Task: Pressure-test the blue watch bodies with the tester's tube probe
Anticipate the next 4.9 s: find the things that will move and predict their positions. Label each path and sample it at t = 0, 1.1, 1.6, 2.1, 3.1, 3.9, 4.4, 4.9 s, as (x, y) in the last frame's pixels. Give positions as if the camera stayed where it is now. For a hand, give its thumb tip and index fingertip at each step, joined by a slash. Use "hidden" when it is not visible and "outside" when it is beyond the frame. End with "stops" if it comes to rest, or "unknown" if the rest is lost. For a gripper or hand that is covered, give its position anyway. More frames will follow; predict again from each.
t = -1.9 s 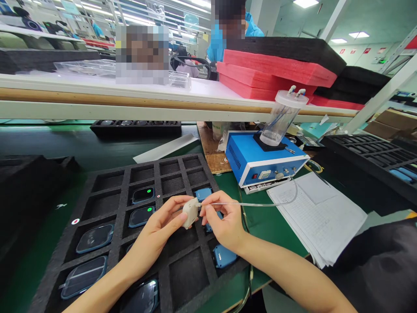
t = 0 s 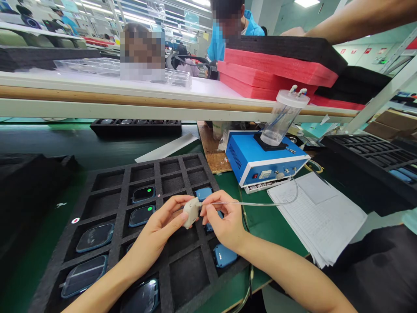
clear tube probe: (261, 205) (254, 214) (232, 206) (221, 208) (200, 268) stops
white watch body: (191, 212) (134, 237) hidden hidden hidden hidden hidden hidden
left hand: (189, 211)/(195, 201) (137, 231)/(152, 229) unknown
right hand: (205, 208)/(204, 209) (215, 206)/(214, 206) (210, 208)/(210, 206) (210, 201)/(208, 199) unknown

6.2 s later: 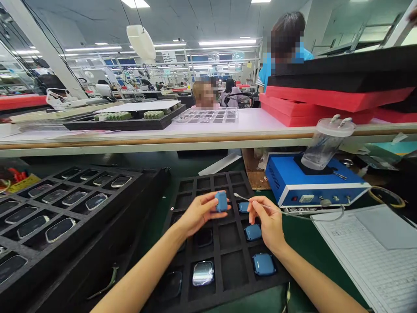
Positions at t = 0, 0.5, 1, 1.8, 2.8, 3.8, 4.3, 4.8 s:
clear tube probe: (300, 217) (286, 223) (280, 223) (270, 222) (275, 222) stops
blue watch body: (221, 201) (227, 213) (222, 219) (230, 223) (232, 222) (237, 220) stops
left hand: (217, 198)/(223, 192) (227, 208)/(234, 201) (222, 202)/(236, 212) (229, 203)/(241, 220) (232, 208)/(243, 214) (237, 205)/(247, 219) stops
right hand: (254, 203)/(249, 205) (248, 215)/(246, 216) (245, 220)/(242, 222) (242, 224)/(239, 224) (243, 222)/(241, 222) stops

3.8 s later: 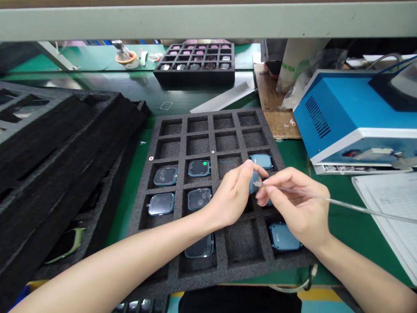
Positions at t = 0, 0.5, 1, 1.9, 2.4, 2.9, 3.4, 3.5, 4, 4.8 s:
clear tube probe: (349, 205) (347, 204) (344, 203) (365, 205) (369, 206) stops
blue watch body: (253, 182) (253, 182) (253, 182) (286, 191) (288, 193) (288, 192) (288, 193) (289, 193) (287, 192) (285, 191)
left hand: (255, 159)/(269, 181) (256, 162)/(269, 180) (258, 161)/(270, 181) (265, 162)/(265, 175) stops

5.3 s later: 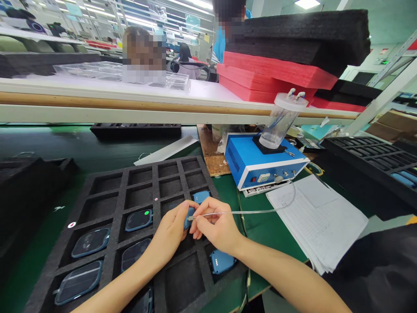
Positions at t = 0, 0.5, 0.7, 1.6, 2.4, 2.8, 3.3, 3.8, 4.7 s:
clear tube probe: (253, 212) (271, 226) (273, 225) (271, 224) (271, 223) (267, 220) (264, 226) (257, 224) (249, 223)
blue watch body: (188, 217) (184, 215) (175, 188) (196, 181) stops
blue watch body: (139, 219) (139, 219) (139, 219) (139, 219) (139, 219) (142, 220) (158, 221) (167, 225) (180, 234)
left hand: (193, 202)/(202, 213) (185, 197)/(199, 207) (188, 196)/(190, 192) (202, 177)/(201, 177) (187, 184)/(191, 185) (134, 234)/(149, 220) (154, 232)/(165, 207) (166, 213)/(182, 205) (181, 209)/(197, 222)
right hand: (195, 221)/(196, 218) (224, 195)/(225, 198) (222, 195)/(224, 197) (215, 199)/(217, 199) (210, 203)/(212, 203) (208, 205)/(209, 204) (198, 229)/(200, 229) (198, 224)/(200, 226) (198, 230)/(199, 231)

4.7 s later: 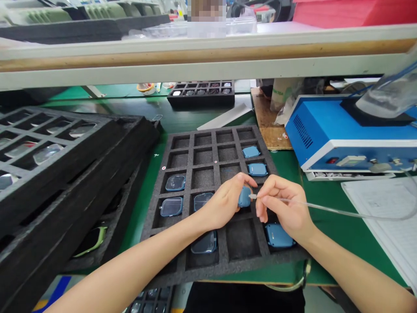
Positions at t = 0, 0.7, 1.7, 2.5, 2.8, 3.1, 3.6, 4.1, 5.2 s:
clear tube probe: (342, 213) (324, 206) (343, 206) (345, 206) (344, 206) (343, 205) (344, 206) (344, 206) (378, 228)
blue watch body: (244, 197) (245, 195) (254, 195) (255, 197) (255, 197) (253, 196) (252, 196) (251, 196) (242, 187)
left hand: (245, 173)/(257, 190) (248, 173)/(257, 192) (255, 176)/(261, 191) (255, 178)/(260, 191) (256, 177)/(261, 190) (253, 178)/(261, 189) (250, 177)/(260, 188) (251, 177)/(261, 189) (236, 162)/(254, 180)
right hand: (261, 198)/(263, 200) (259, 197)/(261, 199) (258, 198)/(257, 193) (258, 198)/(257, 194) (258, 199)/(257, 194) (258, 198)/(256, 194) (258, 198)/(256, 195) (259, 198)/(256, 195) (290, 175)/(292, 180)

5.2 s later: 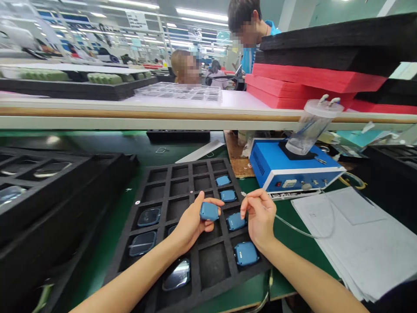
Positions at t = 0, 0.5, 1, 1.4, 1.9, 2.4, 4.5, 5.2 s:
clear tube probe: (295, 228) (290, 225) (289, 224) (288, 221) (289, 223) (289, 222) (281, 214) (266, 212)
blue watch body: (209, 211) (217, 171) (215, 162) (219, 166) stops
blue watch body: (172, 230) (172, 230) (172, 230) (172, 230) (172, 230) (179, 232) hidden (208, 190)
left hand: (207, 192)/(223, 206) (222, 170)/(222, 166) (218, 156)/(214, 155) (222, 162)/(219, 160) (217, 163)/(217, 160) (170, 249)/(179, 234) unknown
right hand: (245, 199)/(247, 202) (239, 200)/(240, 200) (236, 203)/(236, 202) (234, 204)/(234, 204) (233, 204)/(234, 204) (232, 205)/(232, 205) (239, 188)/(228, 188) (227, 195)/(224, 199)

